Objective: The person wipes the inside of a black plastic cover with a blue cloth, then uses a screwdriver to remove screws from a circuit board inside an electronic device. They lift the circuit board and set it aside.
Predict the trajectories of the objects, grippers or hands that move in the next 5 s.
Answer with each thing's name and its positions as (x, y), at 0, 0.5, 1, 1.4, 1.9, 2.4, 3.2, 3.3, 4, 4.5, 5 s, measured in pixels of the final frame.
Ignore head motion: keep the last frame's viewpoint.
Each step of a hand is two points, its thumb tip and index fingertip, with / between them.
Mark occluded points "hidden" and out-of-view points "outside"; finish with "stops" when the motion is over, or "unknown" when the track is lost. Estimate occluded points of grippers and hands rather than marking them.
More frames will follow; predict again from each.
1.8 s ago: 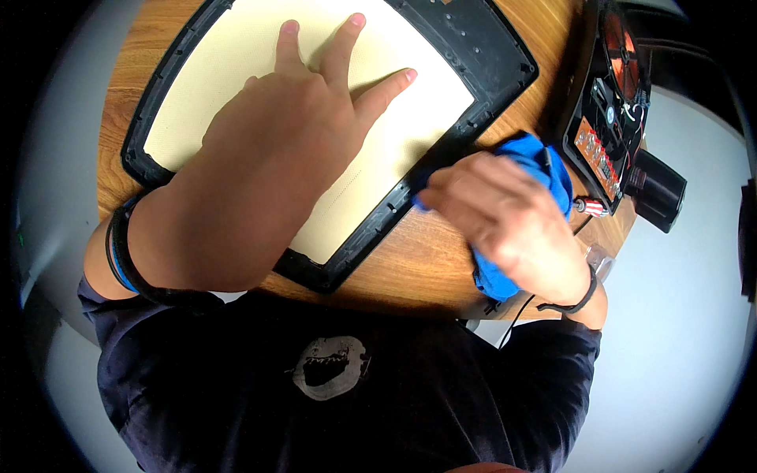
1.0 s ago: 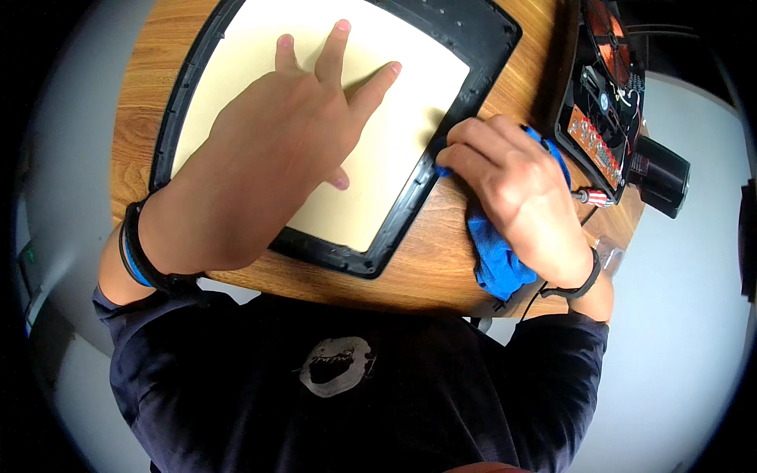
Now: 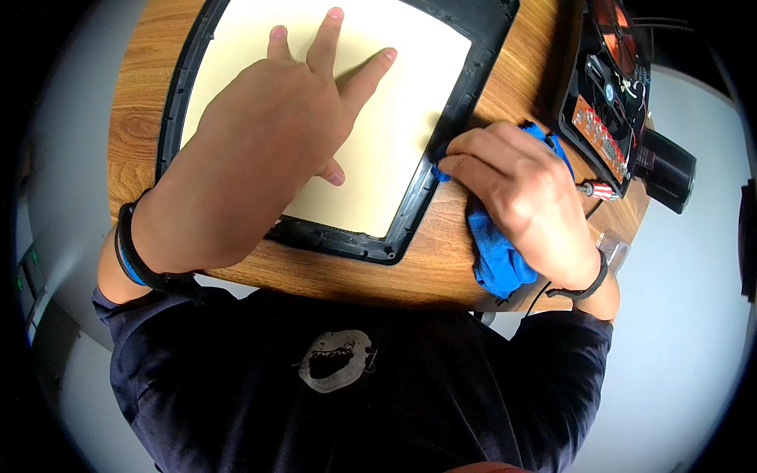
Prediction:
black plastic cover with cream panel: (331, 109) (332, 106) (335, 104) (328, 92) (326, 93) (327, 93) (324, 100) (324, 100) (322, 101) (322, 101) (326, 115)
blue cloth: (503, 219) (510, 219) (524, 210) (509, 233) (513, 229) (530, 218) (516, 229) (516, 228) (519, 227) (522, 226) (514, 229)
left hand: (303, 158)/(382, 53) (324, 161)/(375, 57) (312, 166)/(371, 50) (298, 165)/(365, 52) (302, 161)/(376, 48) (305, 159)/(374, 46) (290, 165)/(352, 45) (290, 166)/(351, 45) (287, 167)/(345, 45) (290, 166)/(346, 48) (287, 172)/(338, 57)
right hand: (476, 187)/(456, 166) (483, 211)/(470, 187) (473, 229)/(455, 209) (494, 179)/(478, 159) (489, 217)/(479, 197) (476, 235)/(474, 221) (497, 214)/(485, 187) (494, 209)/(488, 186) (496, 216)/(484, 186) (491, 219)/(475, 186) (502, 201)/(490, 165)

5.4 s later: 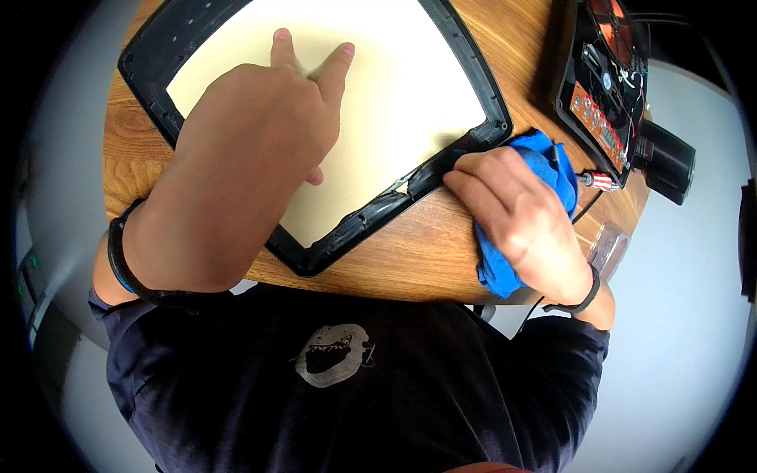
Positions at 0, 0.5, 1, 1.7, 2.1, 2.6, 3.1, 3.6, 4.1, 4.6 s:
black plastic cover with cream panel: (319, 106) (311, 95) (316, 75) (346, 88) (347, 83) (353, 100) (355, 84) (355, 86) (350, 94) (354, 94)
blue cloth: (523, 210) (505, 212) (542, 247) (490, 189) (386, 59) outside (309, 158) (209, 120) outside (481, 168)
left hand: (297, 178)/(324, 60) (287, 152)/(335, 48) (279, 166)/(323, 44) (200, 124)/outside (193, 137)/outside (205, 131)/(243, 0) (201, 126)/outside (181, 140)/(233, 3) (177, 145)/outside (170, 149)/(227, 6)
right hand: (476, 212)/(455, 178) (475, 250)/(471, 184) (526, 237)/(507, 211) (460, 183)/(422, 133) (410, 87)/(339, 37) outside (410, 193)/(348, 159) (294, 151)/(216, 145) (442, 15)/outside (476, 208)/(432, 191)

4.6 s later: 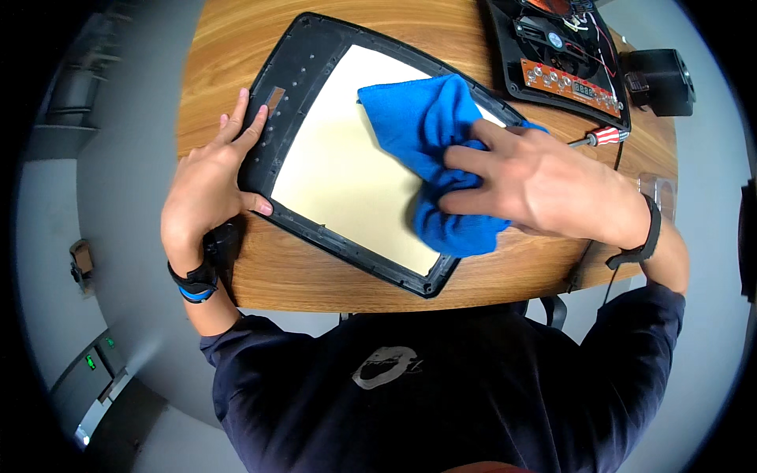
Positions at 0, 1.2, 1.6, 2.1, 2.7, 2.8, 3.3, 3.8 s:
black plastic cover with cream panel: (378, 148) (350, 148) (345, 149) (375, 156) (317, 158) (310, 157) (279, 104) (374, 72)
blue cloth: (447, 160) (416, 193) (553, 198) (622, 136) (626, 136) (640, 135) stops
stars-and-stripes screwdriver: (601, 137) (601, 137) (601, 137) (601, 137) (601, 137) (601, 137) (601, 137) (574, 142)
left hand: (253, 216)/(264, 109) (248, 213)/(252, 113) (253, 211)/(261, 103) (367, 226)/(400, 120) (317, 227)/(332, 116) (314, 223)/(322, 111) (306, 149)/(279, 69) (404, 97)/(398, 31)
right hand: (486, 198)/(447, 196) (455, 221)/(414, 220) (584, 233)/(593, 212) (642, 170)/(654, 141) (629, 175)/(641, 131) (617, 179)/(635, 127) (599, 154)/(603, 119) (586, 187)/(581, 147)

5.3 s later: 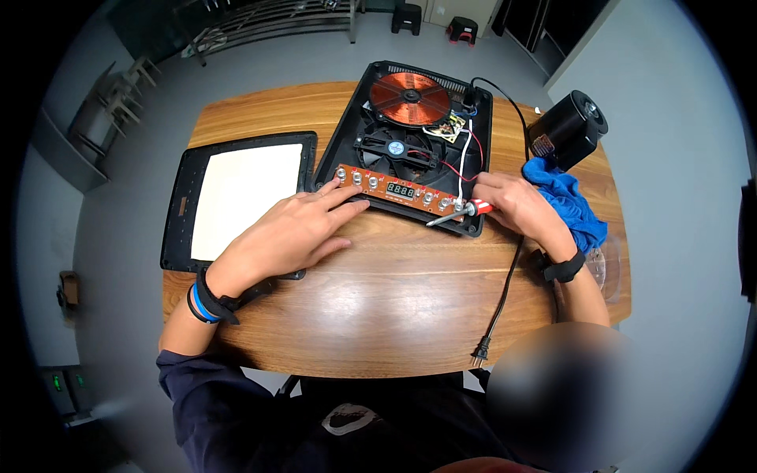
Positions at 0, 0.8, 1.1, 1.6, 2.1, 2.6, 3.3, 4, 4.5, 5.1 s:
stars-and-stripes screwdriver: (473, 208) (517, 157) (507, 176) (481, 232) (422, 199) (304, 164) (264, 163) (248, 168) (291, 172) (318, 185)
open induction cooker base with coil and circuit board: (408, 144) (411, 159) (407, 162) (406, 164) (405, 156) stops
left hand: (344, 240)/(359, 201) (321, 204)/(326, 191) (300, 169)/(322, 159) (305, 153)/(330, 123) (301, 214)/(328, 177) (283, 259)/(316, 229) stops
right hand: (482, 208)/(484, 199) (516, 174)/(506, 154) (510, 191)/(509, 178) (491, 247)/(489, 232) (467, 235)/(460, 203) (392, 198)/(384, 171) (353, 196)/(366, 138) (351, 180)/(344, 150) (394, 175)/(367, 142) (419, 193)/(387, 167)

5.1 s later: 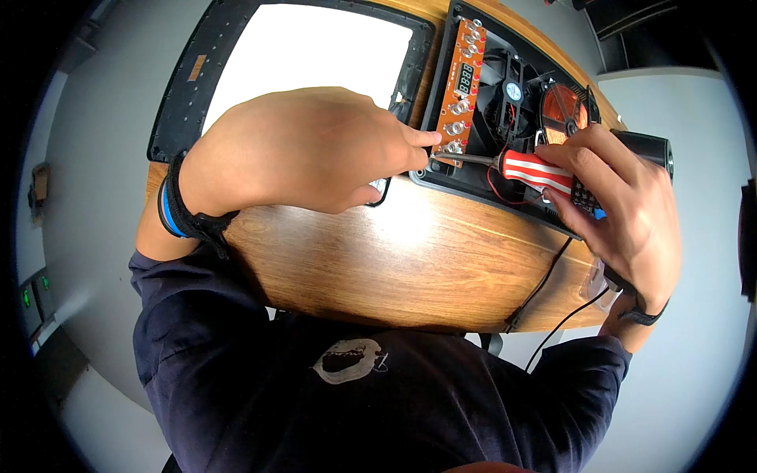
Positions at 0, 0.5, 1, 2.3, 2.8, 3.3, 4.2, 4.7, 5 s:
stars-and-stripes screwdriver: (526, 169) (523, 173) (520, 169) (489, 123) (509, 122) (507, 127) (526, 157) (527, 172) (532, 172)
left hand: (359, 188)/(405, 158) (360, 187)/(405, 157) (363, 185)/(408, 156) (362, 173)/(409, 156) (366, 170)/(411, 158) (364, 166)/(411, 151) (356, 178)/(409, 155) (358, 181)/(412, 157) (363, 178)/(410, 157)
right hand: (563, 194)/(553, 154) (562, 197)/(549, 158) (561, 197)/(543, 155) (519, 159)/(518, 117) (547, 123)/(539, 101) (538, 129)/(526, 82) (567, 179)/(556, 137) (562, 197)/(556, 161) (566, 198)/(560, 162)

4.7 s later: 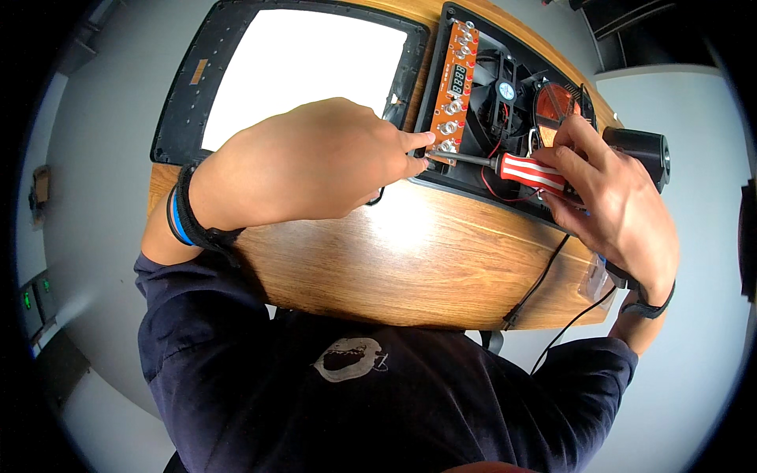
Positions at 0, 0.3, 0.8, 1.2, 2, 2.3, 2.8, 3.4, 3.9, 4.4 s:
blue cloth: (604, 214) (604, 214) (604, 214) (604, 214) (604, 214) (604, 214) (604, 214) (604, 214) (604, 214) (617, 222)
stars-and-stripes screwdriver: (523, 170) (528, 170) (550, 185) (543, 195) (467, 244) (464, 240) (462, 236) (476, 226) stops
small screw: hidden (427, 150) hidden hidden hidden hidden hidden (490, 214) hidden hidden
left hand: (358, 182)/(410, 158) (362, 179)/(409, 158) (407, 155)/(410, 144) (420, 156)/(411, 142) (408, 150)/(408, 134) (408, 149)/(404, 133) (418, 147)/(412, 135) (497, 219)/(504, 214) (518, 219)/(520, 205) (506, 223)/(507, 211)
right hand: (558, 194)/(551, 159) (562, 194)/(555, 159) (575, 210)/(577, 181) (567, 222)/(568, 191) (499, 251)/(499, 241) (499, 248)/(491, 236) (496, 240)/(492, 231) (521, 239)/(534, 221) (568, 215)/(578, 211) (604, 220)/(599, 214)

